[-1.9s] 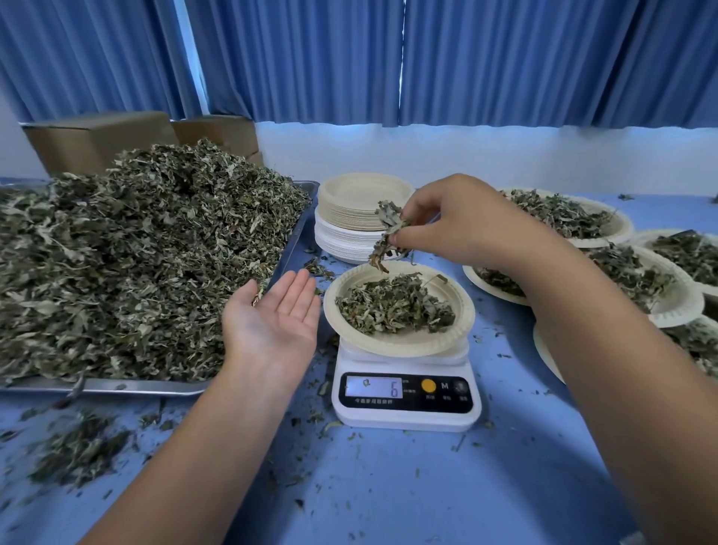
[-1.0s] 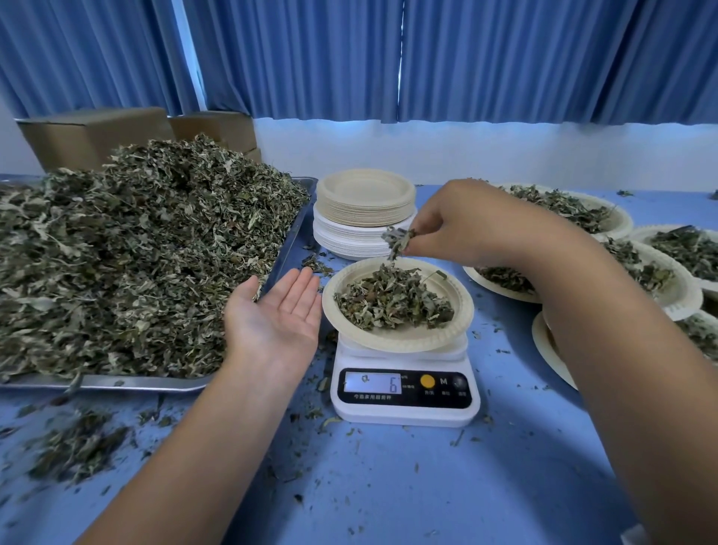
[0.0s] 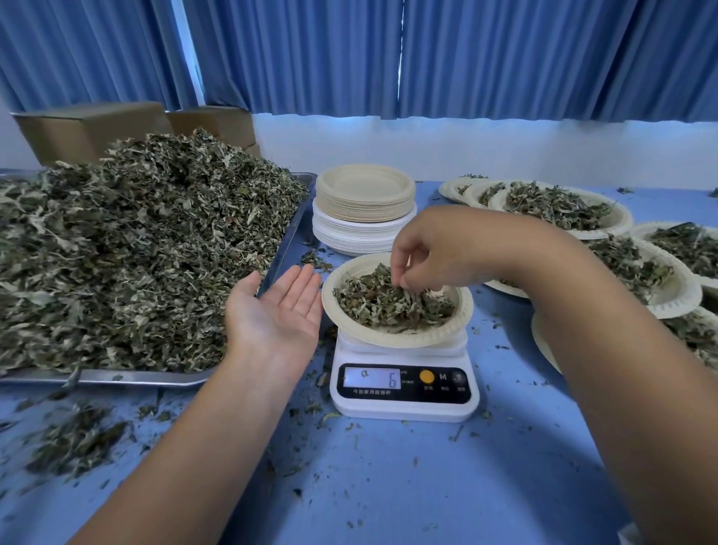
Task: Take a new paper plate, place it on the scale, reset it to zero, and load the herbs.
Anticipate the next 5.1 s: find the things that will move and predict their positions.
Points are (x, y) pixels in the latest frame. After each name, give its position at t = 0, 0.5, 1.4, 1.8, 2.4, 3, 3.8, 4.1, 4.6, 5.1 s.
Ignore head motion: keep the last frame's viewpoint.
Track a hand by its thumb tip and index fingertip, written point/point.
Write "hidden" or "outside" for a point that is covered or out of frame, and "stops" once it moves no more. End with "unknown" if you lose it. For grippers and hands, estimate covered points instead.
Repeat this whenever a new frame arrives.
pinch of dried herbs: hidden hidden hidden hidden (197, 289) (214, 224) (394, 254) (397, 265) (398, 238) (408, 252)
left hand: (264, 268)/(307, 265) (266, 269)/(309, 265) (260, 270)/(304, 266) (247, 267)/(282, 257) (234, 280)/(287, 265) (235, 273)/(291, 263) (248, 270)/(299, 262) (252, 270)/(300, 263) stops
right hand: (400, 278)/(391, 288) (389, 267)/(378, 273) (358, 259)/(346, 260) (233, 280)/(218, 273) (198, 286)/(187, 281) (216, 238)/(228, 231) (394, 261)/(409, 269) (408, 268)/(415, 276) (417, 235)/(404, 237) (427, 223)/(394, 234)

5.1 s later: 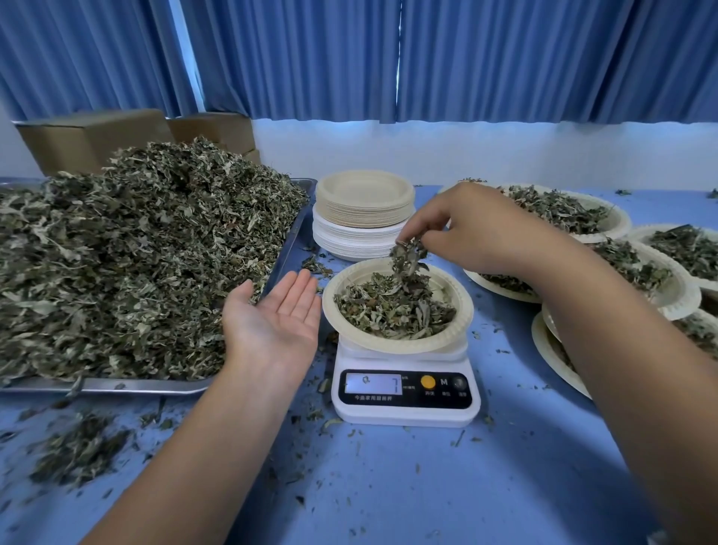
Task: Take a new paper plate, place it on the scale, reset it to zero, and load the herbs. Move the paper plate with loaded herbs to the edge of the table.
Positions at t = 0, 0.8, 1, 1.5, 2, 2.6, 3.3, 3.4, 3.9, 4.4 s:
beige paper plate: (397, 306) (397, 306) (397, 306) (397, 306) (396, 305) (507, 277) outside outside outside outside
pinch of dried herbs: (407, 257) (267, 213) hidden hidden hidden hidden hidden hidden hidden hidden
left hand: (256, 277)/(303, 271) (260, 278)/(304, 275) (249, 276)/(298, 268) (273, 276)/(311, 275) (329, 296)/(325, 283) (427, 274)/(431, 267) outside outside outside outside
right hand: (426, 229)/(393, 240) (283, 212)/(267, 210) (197, 236)/(193, 216) (366, 243)/(349, 237) (452, 276)/(436, 271) (576, 229)/(553, 234) outside outside outside outside

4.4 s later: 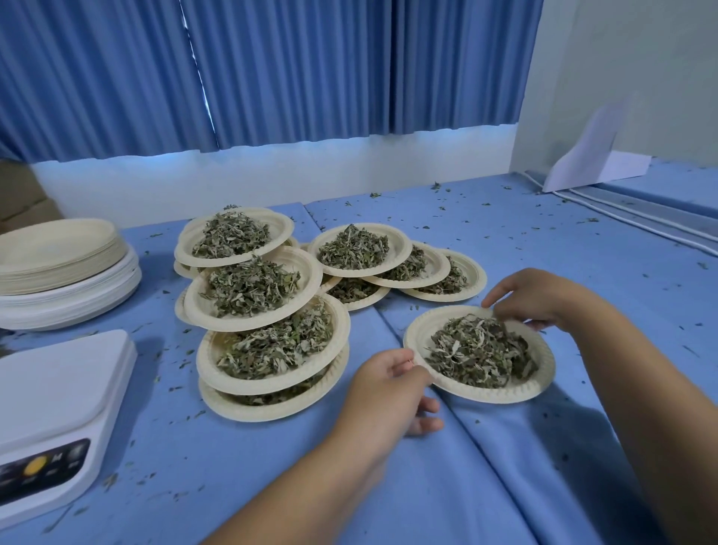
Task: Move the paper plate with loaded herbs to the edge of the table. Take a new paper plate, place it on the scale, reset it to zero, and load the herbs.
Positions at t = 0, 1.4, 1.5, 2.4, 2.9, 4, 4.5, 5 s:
beige paper plate: (50, 245) (50, 245) (50, 245) (17, 247) (28, 236) (35, 354) (25, 382) (7, 385)
left hand: (424, 370)/(415, 346) (268, 320)/(285, 300) (199, 327)/(215, 298) outside outside outside outside outside
right hand: (507, 312)/(484, 312) (260, 267)/(259, 274) (195, 271)/(199, 279) (25, 263)/(40, 278) (13, 233)/(25, 240) (93, 328)/(89, 298) (101, 343)/(88, 338) (107, 335)/(78, 336)

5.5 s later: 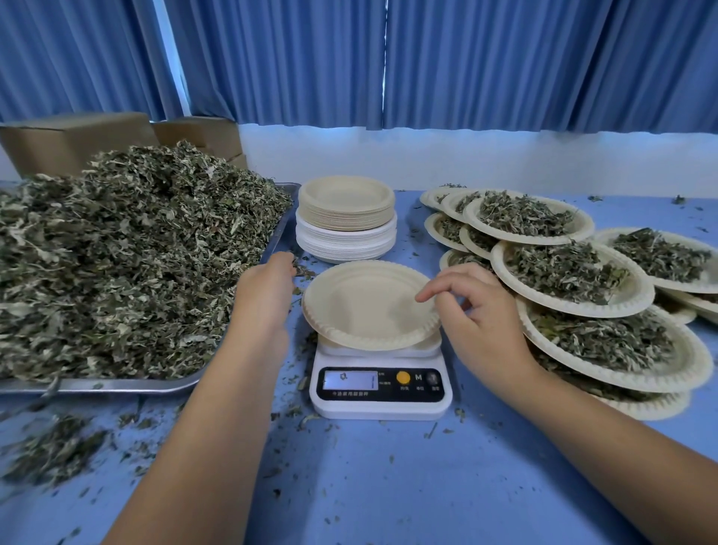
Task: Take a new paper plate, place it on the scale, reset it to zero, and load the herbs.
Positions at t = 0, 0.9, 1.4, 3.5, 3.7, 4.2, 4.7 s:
handful of dried herbs: hidden hidden hidden (183, 206) (228, 181) (366, 284) (366, 278)
left hand: (287, 257)/(293, 266) (282, 266)/(300, 270) (274, 270)/(292, 273) (225, 273)/(264, 255) (224, 270)/(264, 256) (235, 270)/(274, 260) (242, 276)/(281, 266)
right hand: (440, 293)/(417, 300) (457, 347)/(433, 377) (471, 329)/(441, 349) (186, 201)/(191, 187) (236, 176)/(231, 166) (354, 275)/(349, 251) (365, 251)/(344, 245)

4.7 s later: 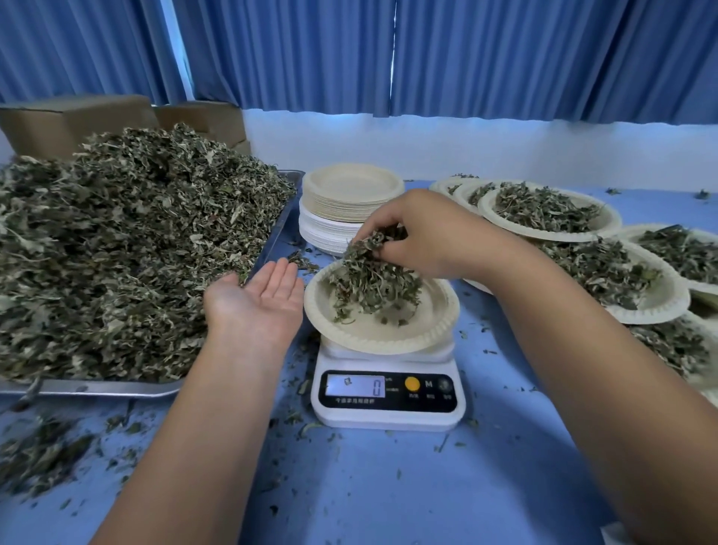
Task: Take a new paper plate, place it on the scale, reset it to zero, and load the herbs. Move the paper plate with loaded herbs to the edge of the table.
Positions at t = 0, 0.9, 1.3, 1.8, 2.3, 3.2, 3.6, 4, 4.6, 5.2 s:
beige paper plate: (381, 306) (381, 306) (381, 306) (381, 306) (381, 306) (381, 305) (393, 264) (489, 229) (711, 236) (708, 243)
handful of dried herbs: (374, 275) (373, 276) (372, 292) (372, 292) (372, 292) (373, 291) (387, 249) (486, 212) (712, 219) (711, 229)
left hand: (241, 270)/(283, 259) (240, 263)/(286, 248) (240, 264)/(285, 251) (243, 266)/(286, 251) (243, 267)/(286, 252) (306, 285)/(317, 287) (320, 256)/(324, 250) (414, 219)/(419, 209) (657, 239)/(666, 227) (714, 239)/(671, 234)
right hand: (373, 245)/(350, 238) (382, 200)/(360, 192) (361, 255)/(352, 249) (358, 233)/(357, 241) (364, 222)/(359, 234) (444, 282)/(433, 273) (462, 237)/(438, 234) (572, 190)/(539, 190) outside outside

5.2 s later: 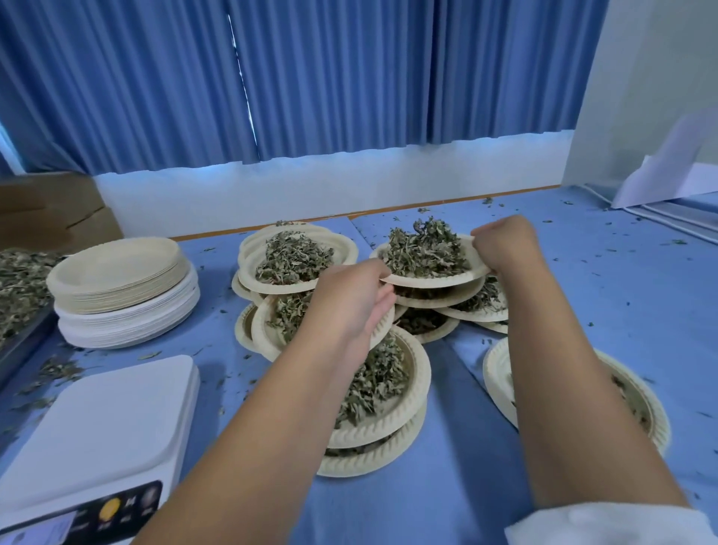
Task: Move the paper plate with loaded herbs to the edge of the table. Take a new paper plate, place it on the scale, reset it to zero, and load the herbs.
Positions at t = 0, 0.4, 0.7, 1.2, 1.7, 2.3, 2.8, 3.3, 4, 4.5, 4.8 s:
beige paper plate: (431, 260) (423, 261) (421, 262) (409, 261) stops
beige paper plate: (113, 265) (113, 265) (113, 265) (113, 265) (113, 265) (113, 265) (99, 266) (68, 256) (57, 393) (68, 426) (68, 425)
handful of dried herbs: (425, 249) (420, 251) (416, 253) (403, 253) stops
left hand: (387, 270)/(376, 267) (404, 278)/(400, 276) (409, 279)/(400, 274) (379, 261)/(379, 253) (127, 301)/(127, 294) outside/(8, 370) outside/(28, 361) outside/(19, 365) outside (4, 437)/(31, 428) (12, 415)/(27, 418)
right hand: (490, 239)/(485, 235) (483, 254)/(474, 245) (476, 252)/(469, 259) (426, 202)/(416, 197) (143, 273)/(149, 273) (85, 289)/(97, 273) (94, 283)/(120, 298) (63, 259)/(67, 268) (73, 424)/(86, 418) (111, 421)/(109, 437) (126, 406)/(118, 426)

